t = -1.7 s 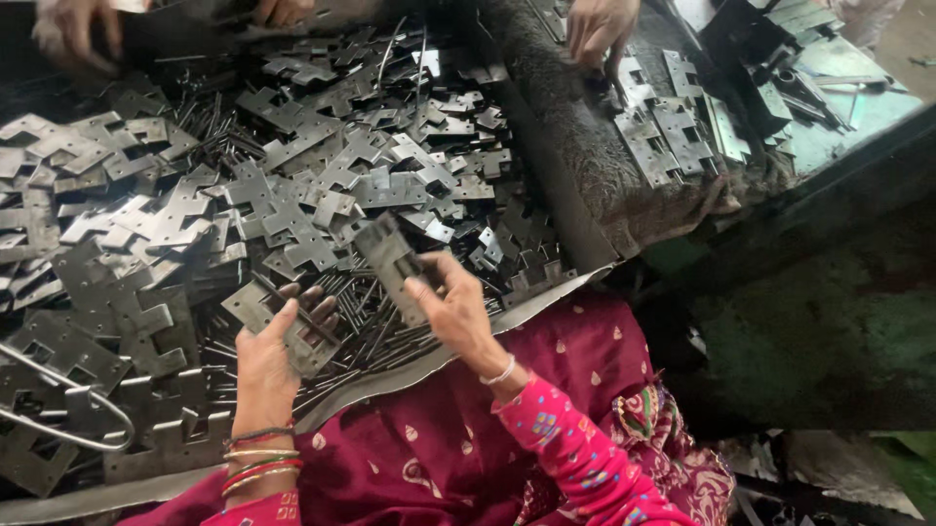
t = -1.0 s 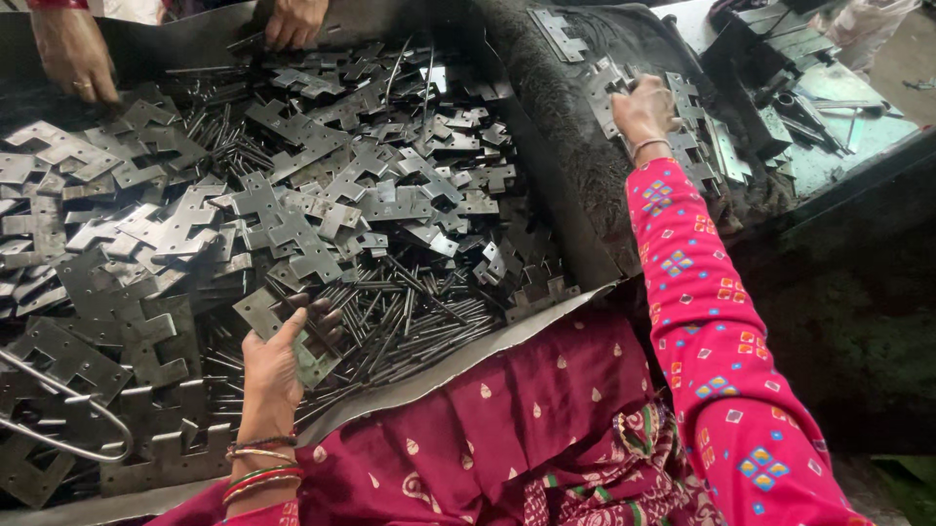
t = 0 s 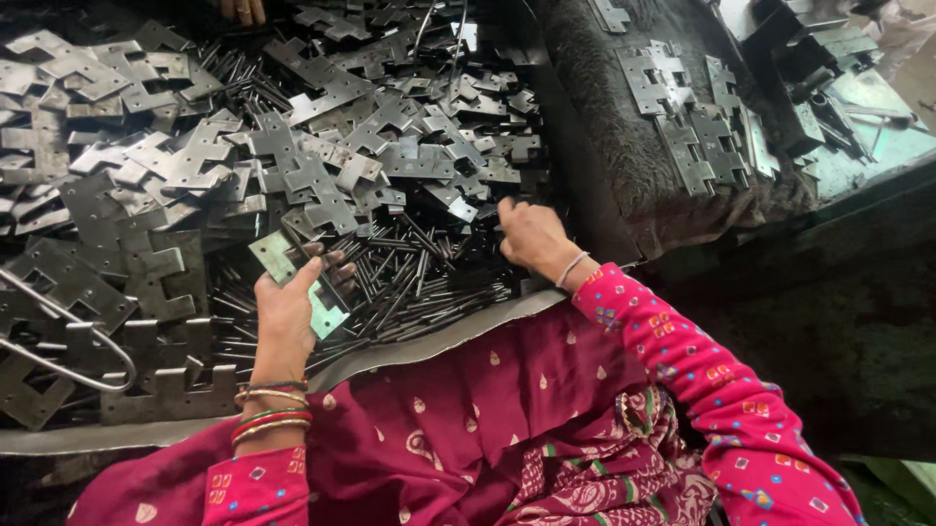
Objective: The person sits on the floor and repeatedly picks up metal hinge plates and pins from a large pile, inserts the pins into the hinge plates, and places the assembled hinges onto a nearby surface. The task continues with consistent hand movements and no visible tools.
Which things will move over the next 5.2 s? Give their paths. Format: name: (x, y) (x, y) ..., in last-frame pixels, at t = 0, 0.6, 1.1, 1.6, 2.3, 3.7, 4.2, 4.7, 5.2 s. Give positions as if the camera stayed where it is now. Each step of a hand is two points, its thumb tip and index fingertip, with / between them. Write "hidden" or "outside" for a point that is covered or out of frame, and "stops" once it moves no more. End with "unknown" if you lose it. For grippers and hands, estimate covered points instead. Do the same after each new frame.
steel hinge plate with pin: (298, 282) (301, 282) (318, 280) (339, 272) (374, 271) (381, 273) stops
notched steel hinge plate: (505, 219) (442, 237) (335, 288) (356, 278) hidden hidden hidden hidden hidden
left hand: (317, 261)/(318, 248) (320, 261)/(323, 248) (263, 246)/(333, 239) (331, 250)/(367, 251) (181, 297)/(164, 286) (193, 285)/(142, 288) (244, 282)/(195, 272) (215, 276)/(182, 258) (258, 271)/(240, 255)
right hand: (507, 237)/(512, 212) (478, 226)/(479, 216) (374, 311)/(350, 292) (387, 283)/(382, 264) (401, 279)/(395, 270) (404, 280)/(400, 268) (407, 283)/(404, 272) stops

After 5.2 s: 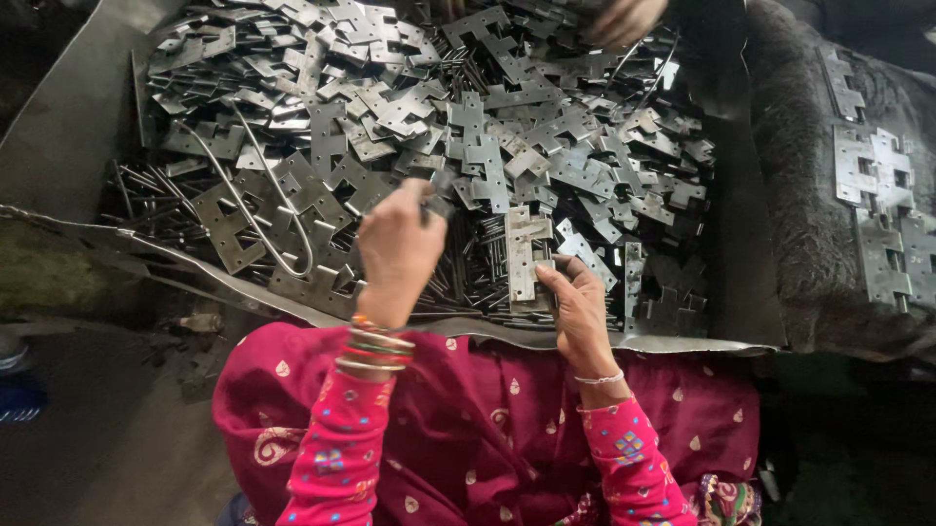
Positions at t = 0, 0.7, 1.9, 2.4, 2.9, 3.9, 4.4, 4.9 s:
steel hinge plate with pin: (526, 254) (534, 252) (542, 250) (549, 247) (552, 246) (555, 237) (565, 237) (562, 241)
steel hinge plate with pin: hidden hidden (460, 219) (449, 165) (461, 214) (475, 247) (473, 230) (458, 232)
left hand: (430, 211)/(422, 192) (421, 215)/(406, 200) (461, 216)/(452, 214) (416, 175)/(401, 152) (470, 219)/(481, 219) (479, 294)/(482, 284) (490, 246)/(489, 239) (471, 223)/(478, 210)
right hand: (543, 267)/(544, 256) (549, 265)/(552, 254) (555, 264)/(558, 254) (561, 260)/(565, 251) (563, 262)/(567, 252) (566, 253)/(569, 244) (574, 252)/(576, 243) (574, 256)/(576, 246)

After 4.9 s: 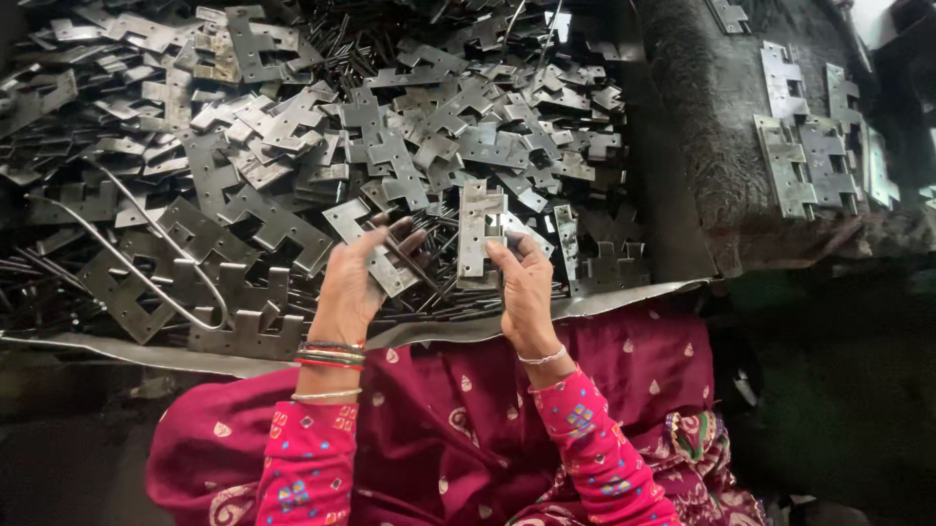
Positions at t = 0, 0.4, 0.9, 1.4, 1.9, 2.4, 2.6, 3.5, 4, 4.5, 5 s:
steel hinge plate with pin: (480, 231) (478, 230) (477, 232) (756, 61) (738, 76) stops
steel hinge plate with pin: (373, 247) (361, 241) (373, 228) (373, 229) (363, 226) (362, 228) (364, 226) (375, 231) (416, 240) (456, 249) (459, 249)
notched steel hinge plate: hidden hidden hidden hidden hidden (531, 242) (517, 249) (400, 239) (428, 238) hidden hidden
steel hinge plate with pin: hidden hidden hidden hidden hidden hidden hidden (317, 291) (317, 291) (370, 268) (366, 278)
left hand: (383, 234)/(388, 219) (372, 230)/(377, 218) (403, 235)/(395, 218) (398, 236)/(395, 216) (390, 228)/(386, 207) (388, 231)/(382, 212) (391, 231)/(389, 210) (375, 219)/(398, 218) (406, 225)/(402, 220) (372, 287)/(336, 254) (367, 264)/(338, 243)
right hand: (493, 244)/(494, 232) (490, 243)/(493, 231) (489, 244)/(491, 231) (733, 57)/(737, 58) (709, 70)/(727, 67) (533, 238)/(552, 220) (519, 259)/(542, 233) (411, 240)/(413, 242) (439, 256)/(434, 246) (471, 262)/(473, 249) (472, 260)/(474, 249)

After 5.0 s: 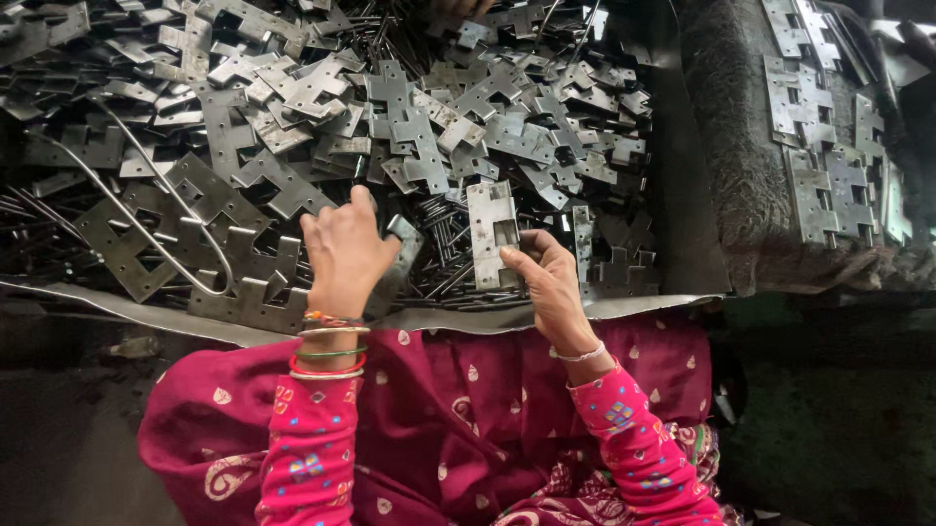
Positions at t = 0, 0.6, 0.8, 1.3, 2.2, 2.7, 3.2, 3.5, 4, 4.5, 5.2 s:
steel hinge plate with pin: (493, 237) (499, 233) (501, 230) (504, 227) (512, 219) (727, 117) (789, 99) (780, 98) stops
steel hinge plate with pin: (395, 256) (404, 246) (377, 211) (409, 262) (360, 214) (399, 222) (392, 221) (399, 224) (401, 221) (437, 237) (433, 233)
notched steel hinge plate: (582, 241) (582, 241) (582, 241) (582, 241) (582, 241) (582, 241) (582, 241) (582, 247) (590, 249) (504, 216) (450, 234)
left hand: (391, 240)/(364, 214) (414, 260)/(389, 238) (381, 203)/(389, 197) (416, 286)/(418, 278) (364, 183)/(370, 179) (411, 211)/(414, 195) (408, 208)/(412, 191) (420, 215)/(421, 198) (423, 208)/(425, 191) (452, 223)/(463, 210) (439, 206)/(459, 203)
right hand: (505, 250)/(507, 238) (510, 248)/(512, 237) (511, 247)/(514, 236) (513, 245)/(516, 232) (520, 235)/(523, 225) (738, 141)/(741, 135) (778, 109)/(809, 96) (585, 213)/(609, 208) (582, 247)/(593, 239) (509, 217)/(511, 206) (464, 256)/(456, 239)

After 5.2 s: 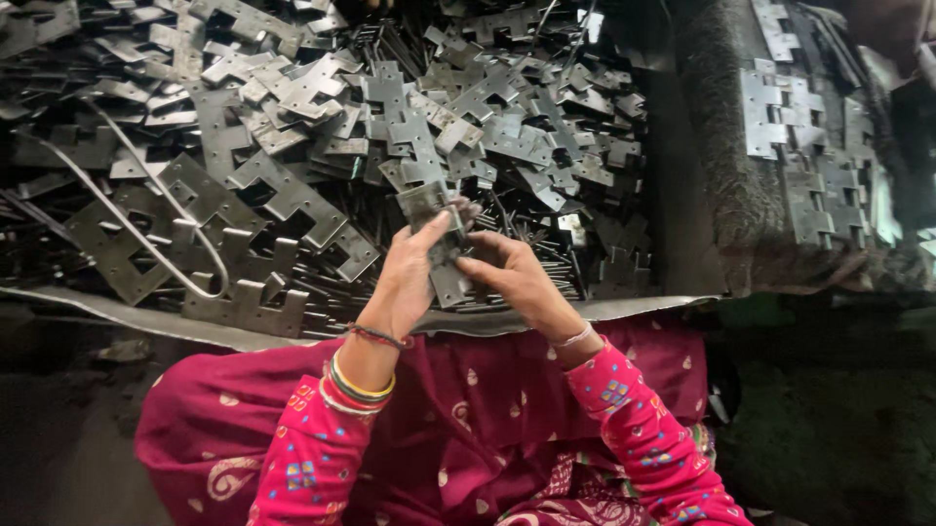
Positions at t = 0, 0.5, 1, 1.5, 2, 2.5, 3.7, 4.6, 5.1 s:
steel hinge plate with pin: (436, 241) (470, 239) (479, 235) (647, 196) (793, 183) (768, 168) stops
steel hinge plate with pin: (287, 194) (284, 191) (336, 193) (262, 221) (348, 229) (396, 209) (336, 205) (420, 240) (423, 239)
notched steel hinge plate: hidden hidden hidden hidden hidden hidden (533, 268) (518, 232) (458, 235)
left hand: (441, 213)/(461, 210) (323, 236)/(301, 205) (359, 189)/(343, 187) (215, 182)/(259, 184) (309, 171)/(365, 176) (415, 203)/(422, 223) (366, 170)/(372, 173) (434, 215)/(443, 201) (402, 195)/(440, 201)
right hand: (466, 263)/(458, 246) (491, 252)/(489, 239) (499, 248)/(496, 234) (673, 220)/(676, 205) (792, 185)/(823, 174) (599, 279)/(600, 245) (541, 282)/(535, 242) (532, 245)/(539, 239) (465, 242)/(471, 230)

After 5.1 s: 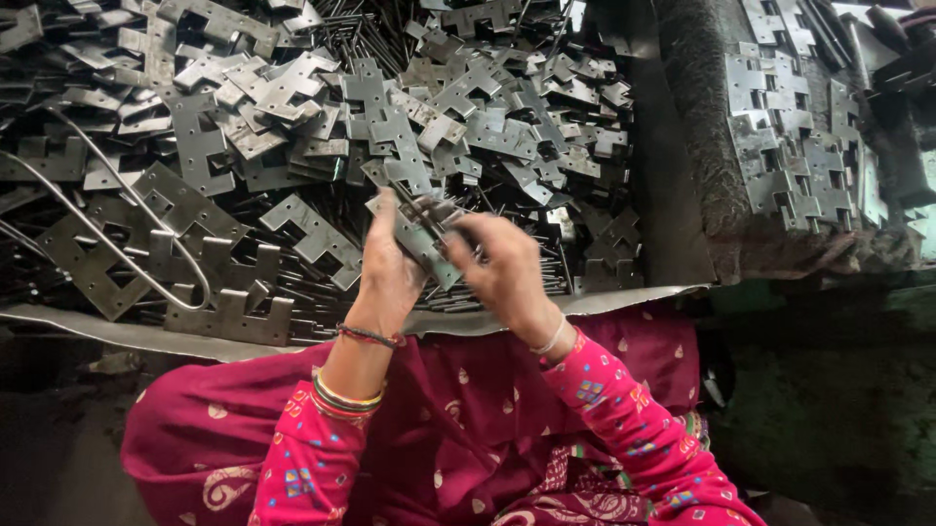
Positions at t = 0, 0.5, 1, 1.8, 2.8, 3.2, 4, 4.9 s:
steel hinge plate with pin: (414, 238) (426, 245) (462, 242) (499, 222) (873, 110) (844, 78) stops
notched steel hinge plate: (314, 240) (314, 240) (314, 240) (376, 232) (407, 237) (404, 234) (333, 150) (444, 260)
dark steel hinge plate: hidden hidden hidden hidden hidden hidden (563, 255) (528, 247)
left hand: (390, 195)/(429, 200) (419, 203)/(445, 201) (322, 206)/(276, 202) (362, 198)/(349, 193) (371, 211)/(366, 206) (370, 210)/(365, 206) (307, 195)/(301, 152) (429, 277)/(429, 265)
right hand: (453, 241)/(459, 229) (464, 261)/(461, 234) (487, 256)/(483, 233) (518, 241)/(523, 218) (890, 111)/(902, 113) (878, 53)/(932, 66) (573, 272)/(570, 247) (552, 260)/(561, 247)

